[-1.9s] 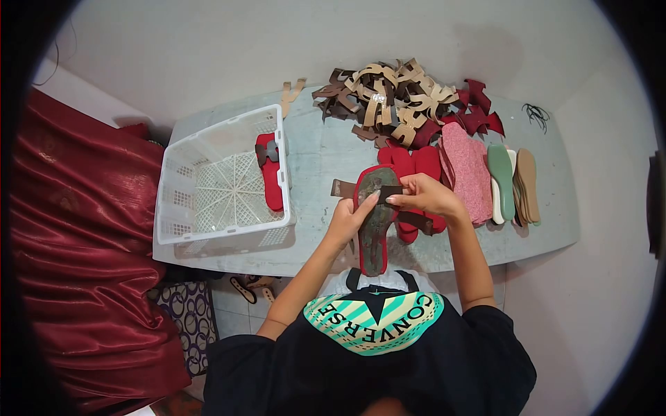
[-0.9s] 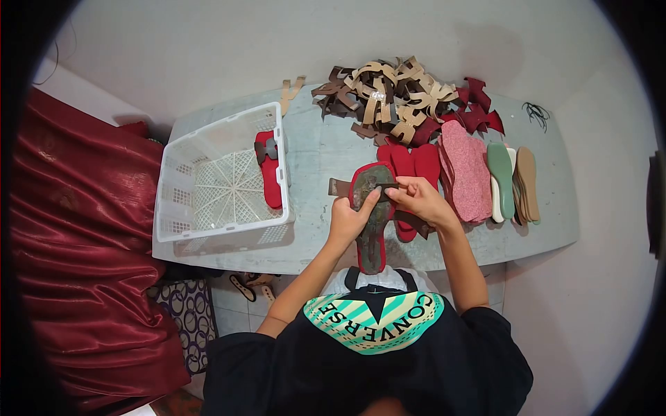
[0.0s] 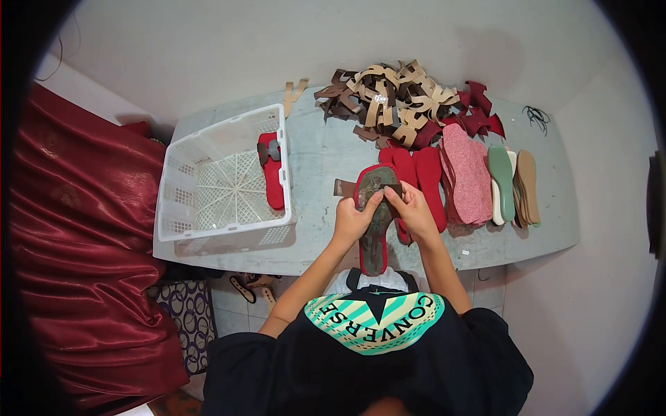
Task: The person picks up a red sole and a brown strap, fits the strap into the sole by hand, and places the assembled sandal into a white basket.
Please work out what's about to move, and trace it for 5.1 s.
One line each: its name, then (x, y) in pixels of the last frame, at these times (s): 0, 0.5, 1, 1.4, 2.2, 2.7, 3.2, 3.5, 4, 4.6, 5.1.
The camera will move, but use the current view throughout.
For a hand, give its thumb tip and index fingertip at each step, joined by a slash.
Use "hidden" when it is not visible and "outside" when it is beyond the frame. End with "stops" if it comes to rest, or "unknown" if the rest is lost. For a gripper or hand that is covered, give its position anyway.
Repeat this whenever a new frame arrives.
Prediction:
brown H-shaped strap: (392, 190) (392, 190) (391, 189) (391, 189) (387, 187) (386, 187) (387, 187) (386, 188) (382, 188) stops
left hand: (379, 196)/(377, 198) (378, 195)/(377, 197) (378, 195)/(367, 206) (354, 189)/(354, 180) (361, 198)/(363, 172) (374, 199)/(367, 172) (373, 196)/(367, 171) (372, 196)/(365, 170) (370, 191)/(369, 183) (374, 197)/(373, 188) (374, 197)/(376, 187)

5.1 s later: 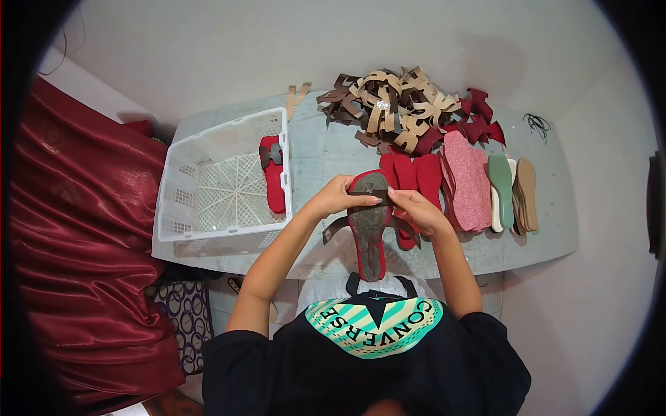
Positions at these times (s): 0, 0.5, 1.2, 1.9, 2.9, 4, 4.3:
brown H-shaped strap: (379, 196) (377, 196) (366, 214) (365, 212) (361, 211) stops
left hand: (375, 203)/(378, 193) (373, 200)/(374, 192) (370, 197)/(370, 191) (371, 199)/(371, 192) (367, 194)/(366, 188) (363, 186)/(366, 191) (365, 188)/(366, 192)
right hand: (390, 191)/(377, 199) (400, 223)/(383, 200) (382, 219)/(380, 212) (370, 220)/(375, 213) (368, 219)/(375, 186) (370, 220)/(370, 194) (371, 222)/(367, 199)

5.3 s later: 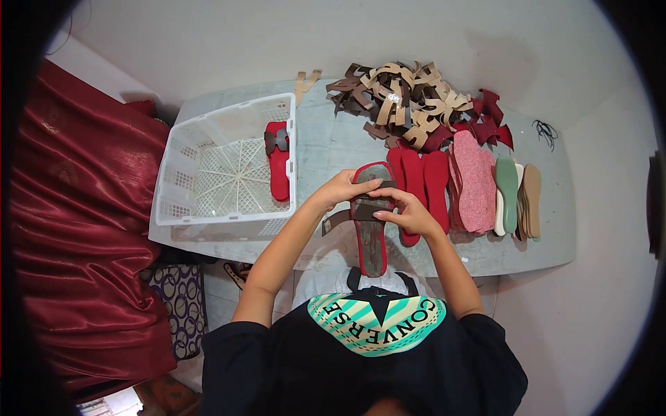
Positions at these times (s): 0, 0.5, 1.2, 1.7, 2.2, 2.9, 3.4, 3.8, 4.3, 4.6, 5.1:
brown H-shaped strap: (369, 206) (375, 206) (370, 206) (371, 202) (371, 203) (370, 202) (372, 202) (375, 201) (375, 191) (374, 194) (373, 205)
left hand: (378, 182)/(379, 186) (343, 217)/(341, 218) (346, 221)/(332, 227) (377, 216)/(371, 213) (384, 224)/(373, 210) (392, 241)/(373, 211) (363, 227)/(368, 212) (385, 242)/(372, 210) (383, 230)/(370, 195) (370, 234)/(365, 197) (355, 242)/(363, 208)
right hand: (379, 217)/(371, 196) (388, 215)/(383, 194) (380, 216)/(372, 195) (379, 215)/(372, 192) (383, 219)/(373, 194) (380, 221)/(372, 195) (381, 216)/(372, 194) (384, 213)/(378, 190) (383, 200)/(378, 178) (413, 200)/(383, 184) (416, 195)/(383, 199)

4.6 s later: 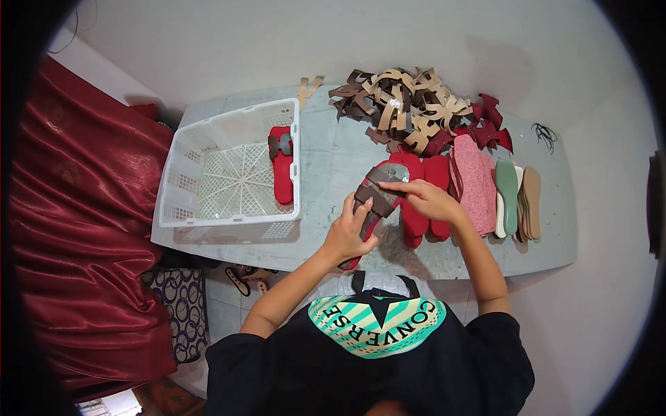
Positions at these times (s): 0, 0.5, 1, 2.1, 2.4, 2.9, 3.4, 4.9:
red sandal sole: (371, 218) (361, 226) (337, 244) (255, 184) (242, 174) (229, 153) (255, 152) (280, 157)
brown H-shaped strap: (377, 196) (375, 206) (358, 235) (270, 176) (255, 165) (232, 140) (253, 130) (281, 140)
left hand: (372, 235)/(368, 199) (358, 242)/(366, 208) (326, 263)/(351, 231) (262, 193)/(260, 169) (249, 177)/(248, 154) (238, 146)/(235, 127) (256, 131)/(251, 120) (278, 141)/(273, 131)
right hand: (415, 201)/(385, 186) (418, 196)/(386, 200) (398, 237)/(376, 236) (294, 176)/(278, 168) (274, 166)/(264, 154) (245, 135)/(243, 122) (252, 116)/(253, 99) (277, 185)/(275, 163)

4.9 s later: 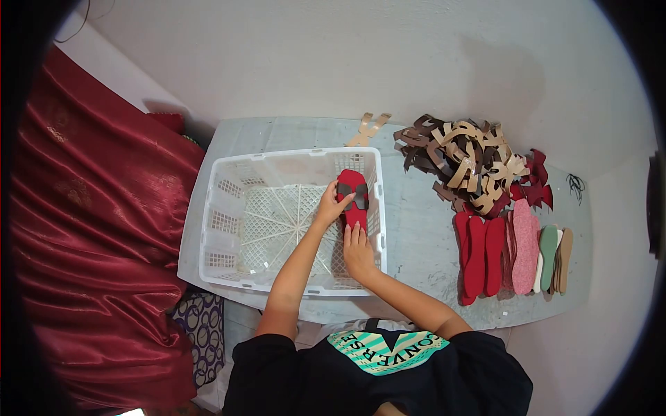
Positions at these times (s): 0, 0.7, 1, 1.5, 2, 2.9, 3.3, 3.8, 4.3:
left hand: (352, 195)/(344, 181) (353, 196)/(337, 180) (351, 193)/(333, 187) (350, 194)/(332, 196) (355, 193)/(336, 193) (353, 193)/(339, 197) (335, 224)/(339, 198) (348, 211)/(357, 204) (342, 220)/(355, 206)

